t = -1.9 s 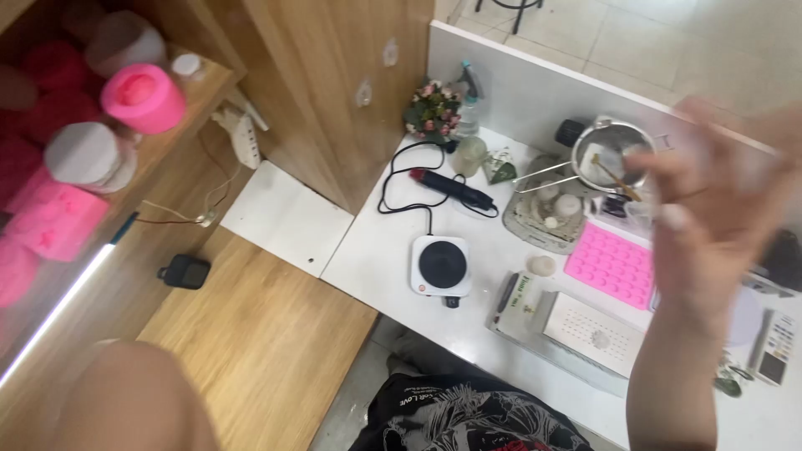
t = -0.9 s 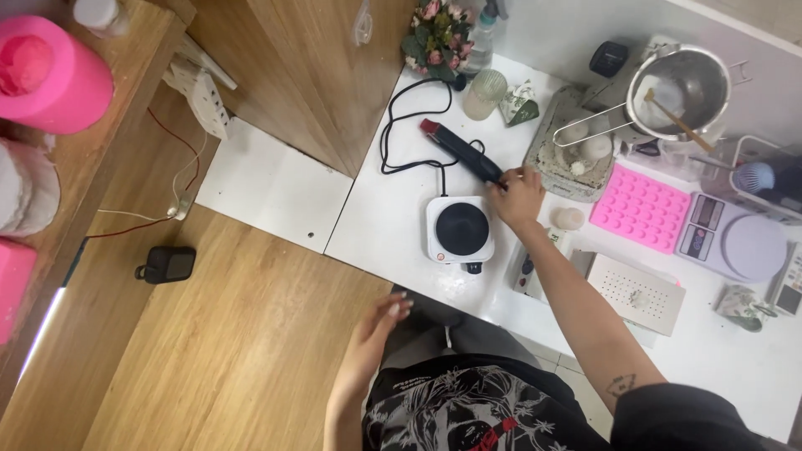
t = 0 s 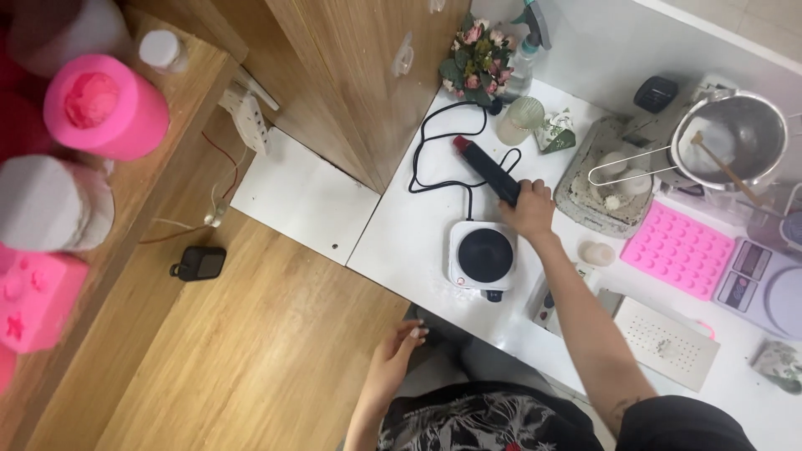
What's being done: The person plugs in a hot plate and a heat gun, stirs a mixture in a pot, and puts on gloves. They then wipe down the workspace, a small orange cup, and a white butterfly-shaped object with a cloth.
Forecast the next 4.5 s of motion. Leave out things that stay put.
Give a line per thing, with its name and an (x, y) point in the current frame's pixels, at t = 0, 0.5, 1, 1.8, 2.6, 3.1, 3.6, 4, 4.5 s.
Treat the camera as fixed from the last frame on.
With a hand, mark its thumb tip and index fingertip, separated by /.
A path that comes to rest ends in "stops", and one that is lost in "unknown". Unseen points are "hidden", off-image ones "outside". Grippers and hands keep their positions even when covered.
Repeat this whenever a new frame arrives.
black heat gun with red nozzle: (490, 173) (449, 273) (377, 398) (353, 317) (328, 307) stops
black heat gun plug and cord: hidden hidden (487, 158) (492, 185) (354, 257) (343, 236) (250, 160) (232, 136) (236, 126)
left hand: (415, 329)/(419, 320) (473, 275)/(469, 273) (407, 399)/(408, 363) (371, 320)/(369, 326) (363, 258)/(349, 230) (332, 219)/(328, 206) (237, 162)/(235, 155) (228, 145)/(225, 139) (228, 139)/(225, 133)
right hand: (502, 204)/(521, 188) (493, 330)/(487, 295) (486, 191)/(510, 171) (518, 213)/(518, 212) (418, 270)/(406, 265) (368, 229)/(371, 222) (272, 157)/(283, 155) (256, 141)/(267, 137) (254, 131)/(257, 126)

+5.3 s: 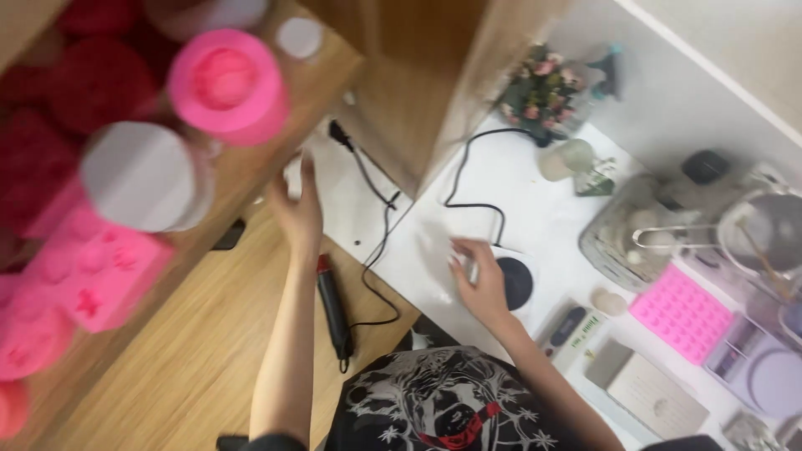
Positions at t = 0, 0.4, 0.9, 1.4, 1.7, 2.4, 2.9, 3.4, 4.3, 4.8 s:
steel melting pot with wire handle: (762, 236) (762, 236) (762, 236) (762, 236) (762, 236) (762, 236) (762, 236) (762, 236) (762, 236) outside
black hot plate plug and cord: (540, 139) (540, 139) (549, 170) (495, 222) (382, 142) (336, 107) (333, 105) (340, 103) (376, 99) (399, 97)
left hand: (310, 167)/(305, 160) (323, 305)/(321, 290) (307, 313)/(307, 301) (351, 231)/(322, 207) (286, 113)/(280, 104) (265, 98)/(294, 90) (273, 101)/(282, 84) (286, 106)/(275, 90) (348, 71)/(302, 45) (443, 306)/(476, 310)
right hand: (457, 261)/(460, 240) (534, 170)/(525, 165) (554, 160)/(544, 166) (492, 228)/(480, 225) (389, 155)/(395, 147) (343, 113)/(351, 116) (343, 104)/(346, 103) (345, 111)/(353, 103) (613, 315)/(619, 300) (724, 220)/(699, 214)

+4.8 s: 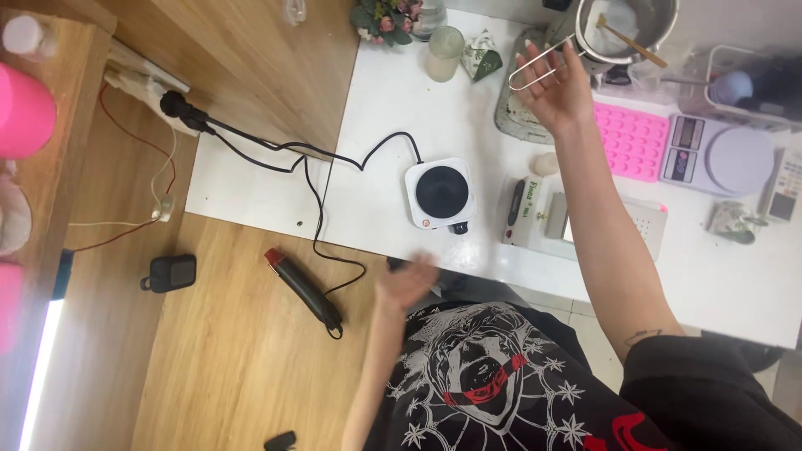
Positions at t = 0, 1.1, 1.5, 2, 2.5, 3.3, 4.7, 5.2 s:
small white hot plate: (440, 193) (423, 193) (407, 196) (349, 242) (323, 235) stops
steel melting pot with wire handle: (627, 21) (536, 128) (473, 179) (419, 195) (303, 235) (302, 231) (320, 231) (320, 231)
small spatula with yellow handle: (629, 41) (561, 131) (499, 180) (443, 190) (321, 222) (317, 221) (334, 221) (334, 221)
small white tissue: hidden hidden hidden hidden (412, 216) (412, 216) (373, 216) (375, 223)
left hand: (377, 260)/(412, 248) (389, 219)/(410, 218) (374, 220)/(403, 218) (310, 259)/(340, 260) (292, 266)/(329, 245) (317, 276)/(344, 254) (328, 267)/(347, 254) (328, 265)/(347, 251)
right hand: (568, 46)/(549, 53) (521, 186)/(526, 186) (473, 228)/(481, 230) (432, 247)/(441, 245) (340, 283)/(349, 274) (323, 278)/(331, 270) (381, 218)/(380, 203) (383, 222)/(378, 211)

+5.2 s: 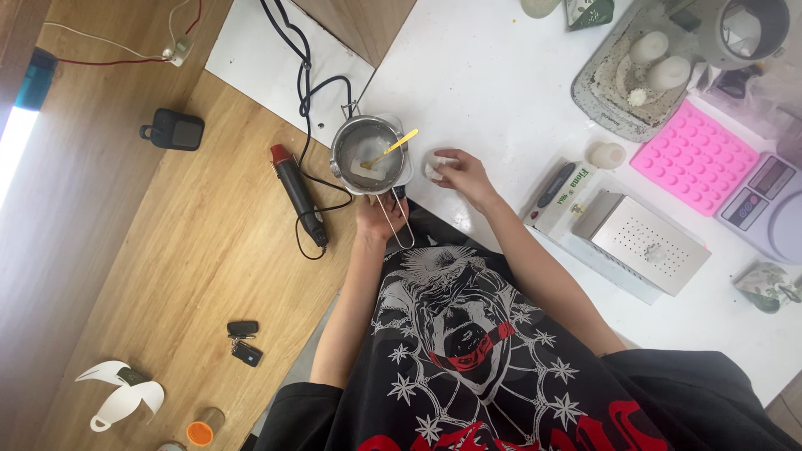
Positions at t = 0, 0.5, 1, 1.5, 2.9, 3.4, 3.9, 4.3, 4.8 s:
small white hot plate: (376, 158) (376, 154) (372, 156) (373, 157) (374, 159) (376, 155) (364, 143) stops
small white tissue: (434, 167) (419, 177) (413, 181) (420, 173) (457, 176) (459, 172) (438, 177) (417, 174) (429, 174)
left hand: (365, 191)/(389, 183) (366, 189)/(390, 182) (364, 186)/(389, 182) (365, 181)/(389, 179) (364, 185)/(388, 184) (364, 193)/(390, 189) (358, 211)/(356, 209) (415, 181)/(427, 174) (425, 184)/(426, 175)
right hand: (438, 167)/(436, 153) (420, 169)/(424, 166) (416, 174)/(416, 172) (430, 168)/(427, 163) (474, 181)/(483, 168) (463, 177)/(475, 166) (459, 175)/(466, 163) (451, 182)/(454, 158) (457, 177)/(456, 169)

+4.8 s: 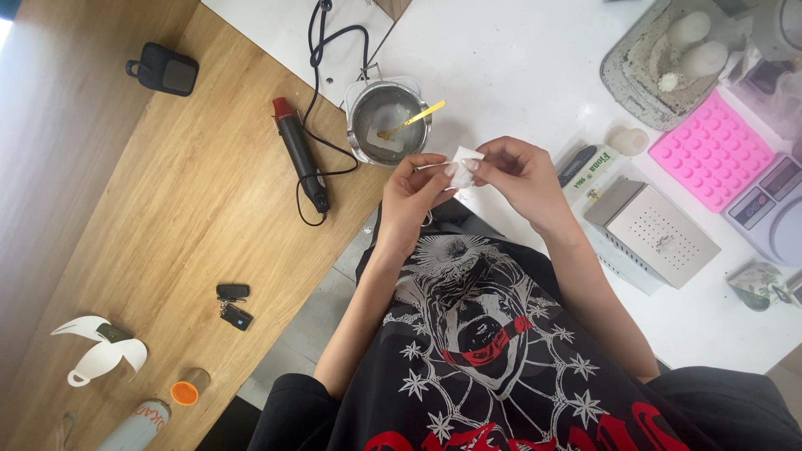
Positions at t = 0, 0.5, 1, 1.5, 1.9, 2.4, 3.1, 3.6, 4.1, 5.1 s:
small white tissue: (465, 168) (459, 174) (453, 172) (454, 166) (463, 157) (443, 149) (435, 145) (435, 143) (439, 138) hidden
left hand: (441, 171)/(442, 160) (449, 179)/(447, 161) (438, 178)/(445, 167) (449, 174)/(425, 150) (365, 199)/(363, 194) (390, 157)/(403, 152) (385, 147)/(397, 143) (386, 148)/(404, 143) (386, 150)/(402, 145) (386, 172)/(436, 178)
right hand: (476, 165)/(475, 156) (474, 175)/(466, 163) (479, 168)/(466, 158) (470, 165)/(461, 159) (469, 150)/(469, 150) (448, 146)/(450, 146) (438, 136)/(438, 136) (436, 136)/(434, 135) (436, 137)/(435, 137) (443, 104)/(449, 101)

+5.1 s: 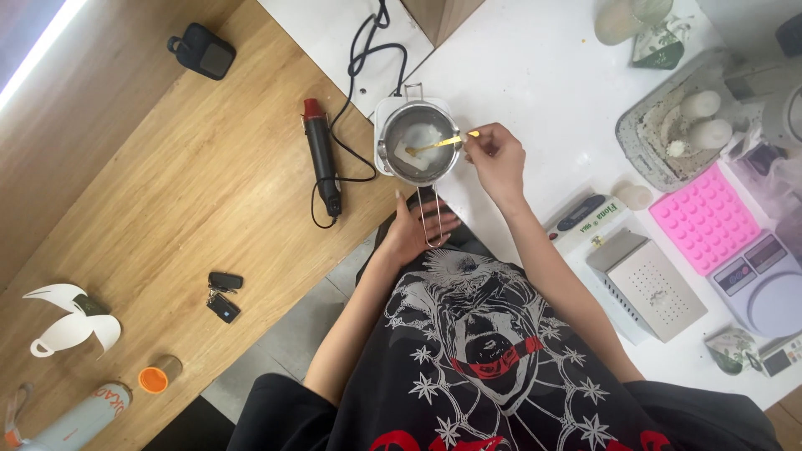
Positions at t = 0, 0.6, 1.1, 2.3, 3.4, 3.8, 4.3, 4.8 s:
black heat gun with red nozzle: (322, 158) (322, 158) (322, 158) (322, 158) (252, 122) (157, 151) hidden hidden
small white hot plate: (411, 142) (422, 149) (421, 156) stops
steel melting pot with wire handle: (420, 143) (435, 144) (438, 141) (427, 152) (420, 160) (420, 160) (420, 160) (394, 139)
small spatula with yellow handle: (442, 143) (450, 153) (446, 166) (446, 166) (446, 166) (446, 166) (446, 166) (438, 160)
left hand: (397, 190)/(442, 204) (410, 195)/(433, 211) (383, 193)/(410, 204) (381, 199)/(409, 230) (284, 166)/(245, 150) (185, 187)/(152, 176) unknown
right hand: (467, 137)/(471, 136) (485, 156)/(488, 159) (516, 175)/(510, 169) (484, 225)/(483, 217) (491, 242)/(491, 234) (496, 267)/(498, 260) (529, 286)/(522, 274) (801, 260)/(794, 260)

